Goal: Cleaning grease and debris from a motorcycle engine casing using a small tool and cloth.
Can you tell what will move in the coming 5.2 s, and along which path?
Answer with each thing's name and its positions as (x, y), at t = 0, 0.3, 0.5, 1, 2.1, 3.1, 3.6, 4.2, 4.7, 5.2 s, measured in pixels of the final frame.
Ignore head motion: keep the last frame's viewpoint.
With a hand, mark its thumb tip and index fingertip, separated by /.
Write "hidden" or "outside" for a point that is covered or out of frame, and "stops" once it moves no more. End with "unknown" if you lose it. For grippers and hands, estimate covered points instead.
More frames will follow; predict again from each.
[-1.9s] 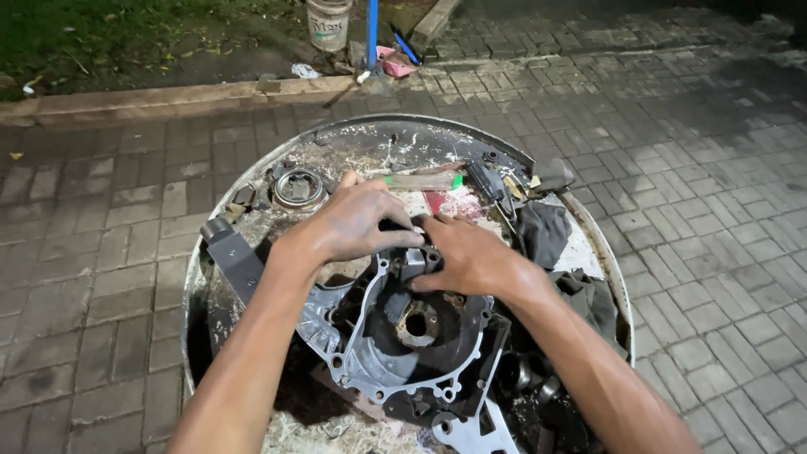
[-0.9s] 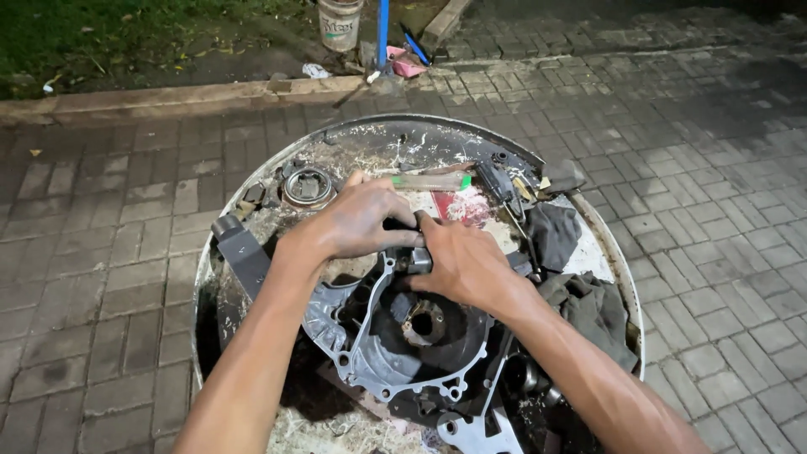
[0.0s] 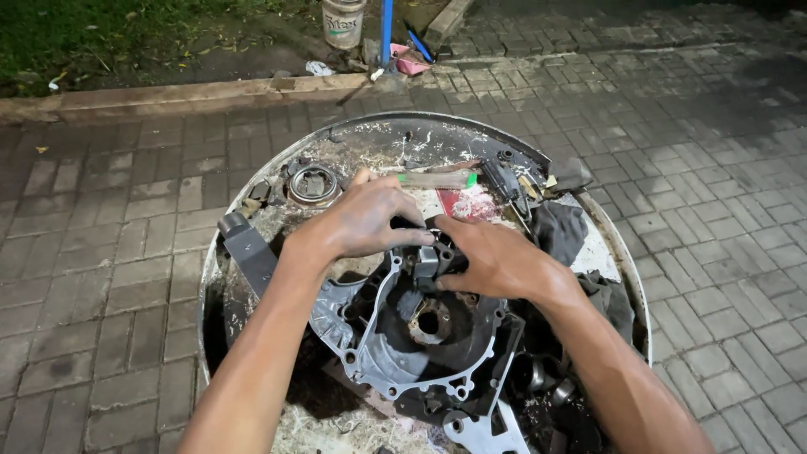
right hand: (443, 289)/(439, 228) (429, 287)/(431, 230) (432, 288)/(435, 231) (425, 286)/(435, 234) (432, 285)/(443, 236) (432, 288)/(432, 226) (426, 292)/(431, 240) (414, 296)/(426, 257) (425, 286)/(435, 247) (427, 295)/(434, 233)

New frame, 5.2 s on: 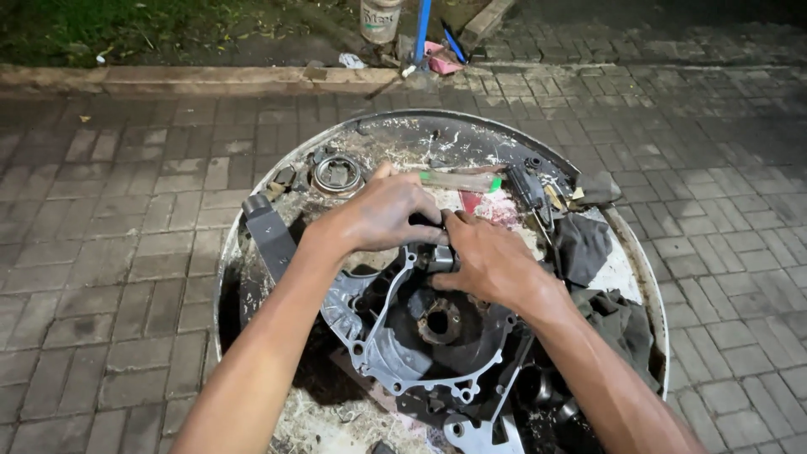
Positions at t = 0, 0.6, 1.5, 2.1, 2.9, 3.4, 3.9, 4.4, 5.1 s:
right hand: (437, 295)/(451, 234) (443, 290)/(458, 242) (427, 286)/(447, 224) (443, 290)/(458, 226) (439, 287)/(457, 219) (430, 289)/(445, 221) (442, 288)/(458, 222) (431, 289)/(446, 217) (435, 286)/(448, 216)

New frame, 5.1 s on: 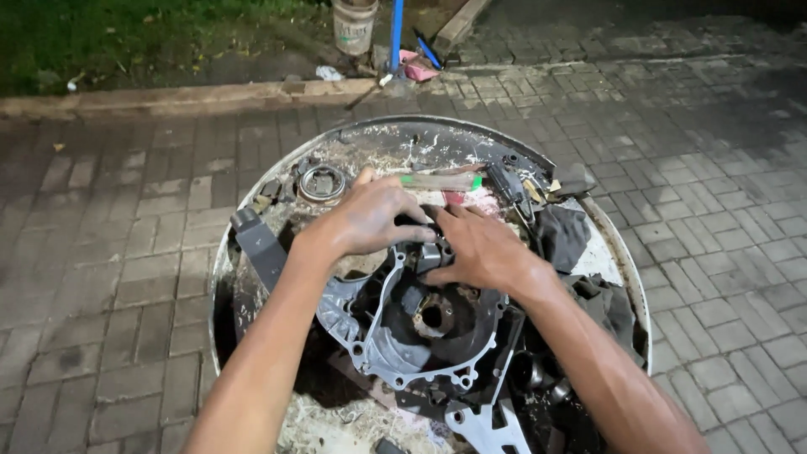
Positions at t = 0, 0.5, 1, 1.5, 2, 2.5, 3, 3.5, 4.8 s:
right hand: (427, 285)/(435, 216) (420, 287)/(429, 218) (438, 285)/(444, 212) (420, 287)/(434, 218) (428, 285)/(436, 229) (426, 282)/(440, 220) (419, 287)/(433, 222) (430, 284)/(445, 213) (465, 274)/(421, 271)

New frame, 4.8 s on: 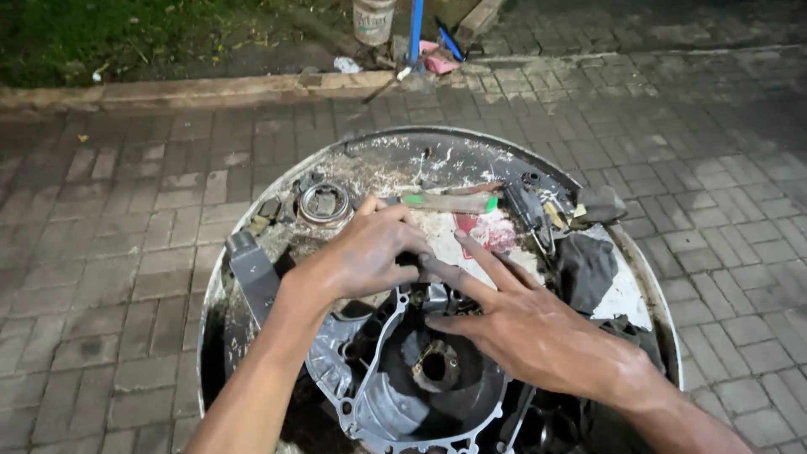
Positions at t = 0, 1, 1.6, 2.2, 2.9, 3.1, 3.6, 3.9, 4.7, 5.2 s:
left hand: (423, 283)/(430, 272) (439, 280)/(435, 271) (435, 280)/(429, 266) (423, 276)/(434, 251) (440, 273)/(426, 272) (441, 273)/(417, 278) (438, 274)/(422, 275) (438, 274)/(422, 275) (446, 271)/(435, 262) (439, 274)/(424, 272)
right hand: (472, 329)/(422, 322) (458, 341)/(437, 329) (456, 335)/(450, 325) (438, 329)/(443, 280) (433, 329)/(442, 249) (435, 334)/(444, 255) (435, 332)/(444, 256) (443, 333)/(449, 260) (429, 332)/(442, 261) (417, 331)/(424, 256)

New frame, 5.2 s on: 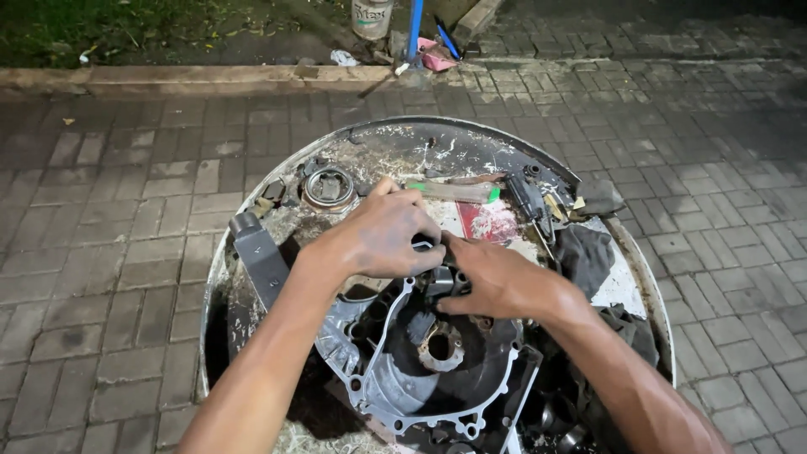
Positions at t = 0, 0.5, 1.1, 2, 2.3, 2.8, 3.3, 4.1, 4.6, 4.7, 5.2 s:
left hand: (446, 254)/(430, 254) (437, 257)/(421, 265) (569, 366)/(569, 310) (537, 367)/(560, 295) (451, 234)/(448, 211) (437, 224)/(442, 215) (432, 222)/(441, 214) (437, 236)/(448, 222) (402, 239)/(417, 239) (402, 236)/(422, 236) (400, 237)/(415, 238)
right hand: (422, 311)/(429, 239) (426, 313)/(448, 244) (420, 283)/(446, 259) (429, 272)/(443, 255) (436, 311)/(444, 249) (436, 313)/(434, 233) (423, 306)/(436, 245) (456, 314)/(450, 238) (452, 312)/(425, 300) (449, 312)/(421, 303) (460, 318)/(452, 311)

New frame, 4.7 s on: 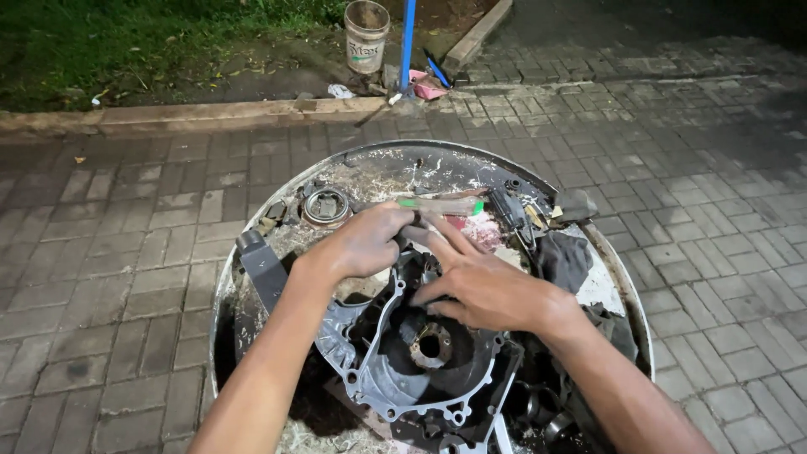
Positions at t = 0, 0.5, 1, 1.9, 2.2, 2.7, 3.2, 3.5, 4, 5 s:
left hand: (392, 245)/(411, 245) (390, 246)/(405, 248) (380, 250)/(396, 254) (389, 249)/(393, 253) (393, 249)/(418, 242) (414, 236)/(432, 224) (417, 237)/(430, 226) (418, 240)/(431, 231) (419, 237)/(426, 245) (406, 245)/(425, 241)
right hand: (435, 309)/(410, 304) (445, 315)/(439, 310) (431, 312)/(424, 307) (427, 307)/(409, 301) (426, 310)/(407, 272) (417, 311)/(428, 252) (432, 308)/(432, 249) (423, 317)/(430, 262) (441, 312)/(442, 245) (444, 301)/(433, 238)

